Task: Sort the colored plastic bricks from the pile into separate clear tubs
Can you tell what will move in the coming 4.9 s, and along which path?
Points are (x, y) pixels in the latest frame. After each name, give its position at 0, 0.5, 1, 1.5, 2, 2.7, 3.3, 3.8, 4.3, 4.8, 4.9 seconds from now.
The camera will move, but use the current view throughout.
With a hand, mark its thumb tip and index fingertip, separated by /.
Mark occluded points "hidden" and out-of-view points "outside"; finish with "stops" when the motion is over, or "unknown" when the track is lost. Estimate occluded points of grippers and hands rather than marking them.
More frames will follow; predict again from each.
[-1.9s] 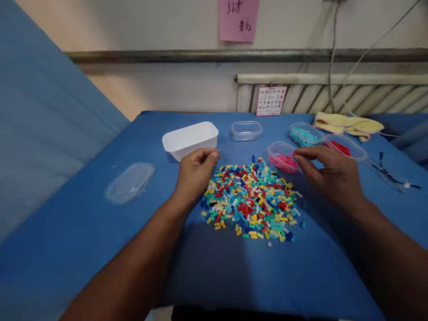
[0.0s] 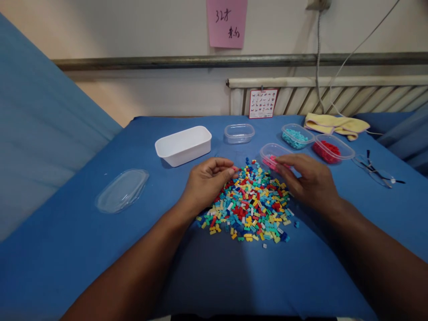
small pink brick: (235, 169) (251, 187) (287, 156) hidden hidden hidden hidden hidden hidden hidden hidden
small pink brick: hidden hidden hidden hidden hidden hidden (245, 188) (248, 185) (247, 183) (250, 186) (261, 177)
left hand: (237, 171)/(234, 165) (255, 193)/(251, 186) (220, 167)/(222, 163) (241, 191)/(243, 193) (232, 190)/(239, 188) (236, 192)/(240, 195) (242, 189)/(247, 190) (246, 185)/(246, 186) (249, 183)/(246, 182) (246, 184)/(246, 185) (245, 191)/(247, 191)
right hand: (278, 168)/(272, 164) (257, 198)/(252, 194) (290, 159)/(284, 155) (255, 200)/(240, 193) (252, 195)/(244, 190) (248, 194)/(242, 190) (249, 188)/(244, 182) (248, 187)/(244, 184) (251, 187)/(245, 186) (256, 189)/(250, 188) (266, 180)/(261, 180)

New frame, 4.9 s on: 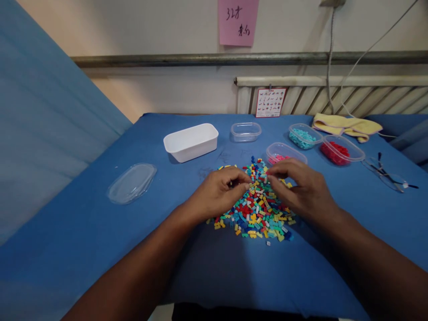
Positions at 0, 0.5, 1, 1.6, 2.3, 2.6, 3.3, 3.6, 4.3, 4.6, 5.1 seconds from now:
small pink brick: hidden hidden hidden hidden (260, 190) (291, 158) hidden hidden hidden hidden hidden
left hand: (250, 187)/(252, 188) (237, 194)/(238, 200) (238, 194)/(240, 199) (244, 198)/(242, 200) (256, 186)/(251, 193) (218, 173)/(220, 177) (266, 220)/(268, 215) (250, 194)/(250, 194) (234, 181)/(234, 182) (258, 206)/(257, 206) (232, 190)/(234, 192)
right hand: (272, 178)/(267, 177) (294, 159)/(291, 155) (283, 171)/(274, 164) (266, 197)/(257, 195) (265, 195)/(261, 193) (292, 161)/(289, 160) (290, 167)/(283, 163) (280, 175)/(274, 172) (267, 203)/(261, 203) (270, 194)/(267, 194) (268, 201)/(260, 199)

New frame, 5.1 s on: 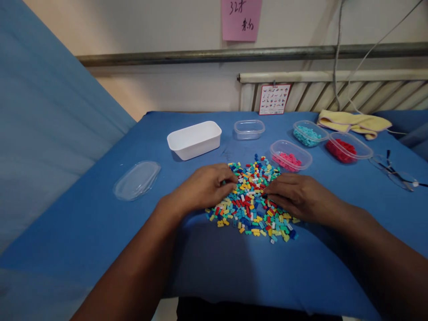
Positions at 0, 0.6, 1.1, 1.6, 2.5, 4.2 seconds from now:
clear tub of red bricks: (348, 148) (348, 148) (348, 148) (348, 148) (348, 148) (315, 171)
clear tub of pink bricks: (291, 156) (291, 156) (291, 156) (291, 156) (287, 153) (281, 147)
left hand: (235, 188)/(237, 189) (220, 173)/(226, 174) (225, 178)/(231, 178) (238, 184)/(239, 187) (239, 187)/(235, 190) (231, 169)/(232, 169)
right hand: (271, 199)/(264, 197) (265, 209)/(251, 202) (264, 212)/(252, 201) (262, 213)/(249, 199) (295, 172)/(290, 168) (318, 185)/(321, 183)

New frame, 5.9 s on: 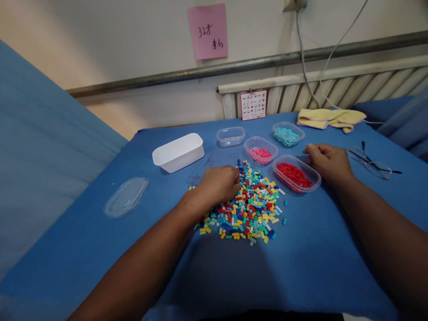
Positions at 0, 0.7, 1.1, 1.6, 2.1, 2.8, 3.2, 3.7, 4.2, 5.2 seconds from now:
small bunch of red bricks: hidden hidden hidden hidden hidden hidden hidden (250, 193) (241, 194) (297, 158)
left hand: (235, 184)/(233, 189) (255, 154)/(257, 153) (224, 180)/(228, 180) (214, 196)/(218, 200) (219, 202)/(216, 207) (217, 213)/(218, 219) (221, 218)/(223, 220) (234, 207)/(232, 207) (242, 198)/(243, 201) (221, 179)/(222, 178)
right hand: (307, 146)/(304, 155) (304, 147)/(301, 155) (313, 141)/(309, 144) (264, 186)/(260, 186) (257, 187)/(251, 183) (262, 192)/(258, 193) (259, 192)/(252, 189) (247, 196)/(246, 192) (239, 202)/(237, 193) (296, 164)/(294, 158)

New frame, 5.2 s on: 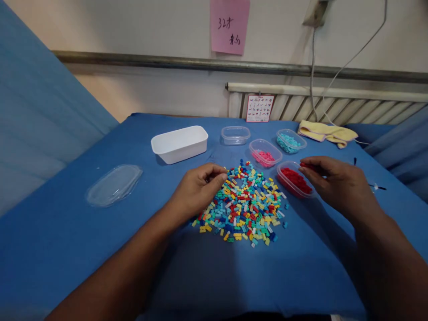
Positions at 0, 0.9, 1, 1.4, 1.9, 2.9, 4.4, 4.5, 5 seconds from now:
small bunch of red bricks: hidden hidden hidden hidden hidden hidden (278, 178) (286, 174) hidden
left hand: (229, 175)/(228, 176) (226, 194)/(226, 198) (232, 203)/(233, 208) (233, 217)/(237, 209) (233, 219)/(239, 211) (231, 212)/(233, 213) (235, 213)/(239, 216) (236, 214)/(237, 219) (230, 215)/(231, 220)
right hand: (302, 170)/(299, 164) (261, 206)/(251, 205) (262, 205)/(253, 203) (260, 214)/(252, 212) (260, 213)/(252, 211) (254, 216)/(249, 216) (276, 184)/(277, 180) (284, 179)/(284, 173) (302, 171)/(298, 164)

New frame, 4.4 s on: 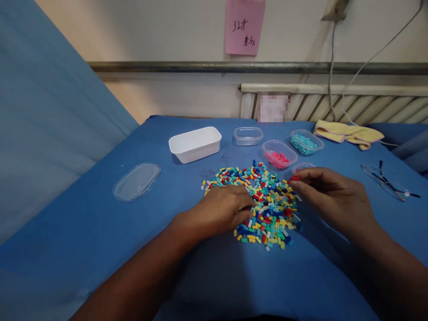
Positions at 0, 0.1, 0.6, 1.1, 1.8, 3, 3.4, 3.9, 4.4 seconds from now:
small bunch of red bricks: (294, 178) (302, 174) hidden hidden hidden hidden hidden hidden hidden
small bunch of red bricks: hidden hidden hidden hidden (264, 197) (319, 167) hidden hidden hidden
left hand: (248, 212)/(252, 215) (249, 212)/(250, 217) (244, 213)/(245, 218) (245, 211)/(247, 215) (269, 195)/(262, 192) (222, 210)/(227, 215) (213, 209)/(215, 213) (215, 217)/(215, 224) (233, 200)/(232, 205)
right hand: (292, 184)/(292, 180) (300, 180)/(301, 173) (319, 172)/(315, 165) (273, 210)/(264, 206) (266, 204)/(263, 198) (319, 173)/(321, 166) (316, 181)/(315, 178) (293, 209)/(285, 205) (266, 217)/(259, 221)

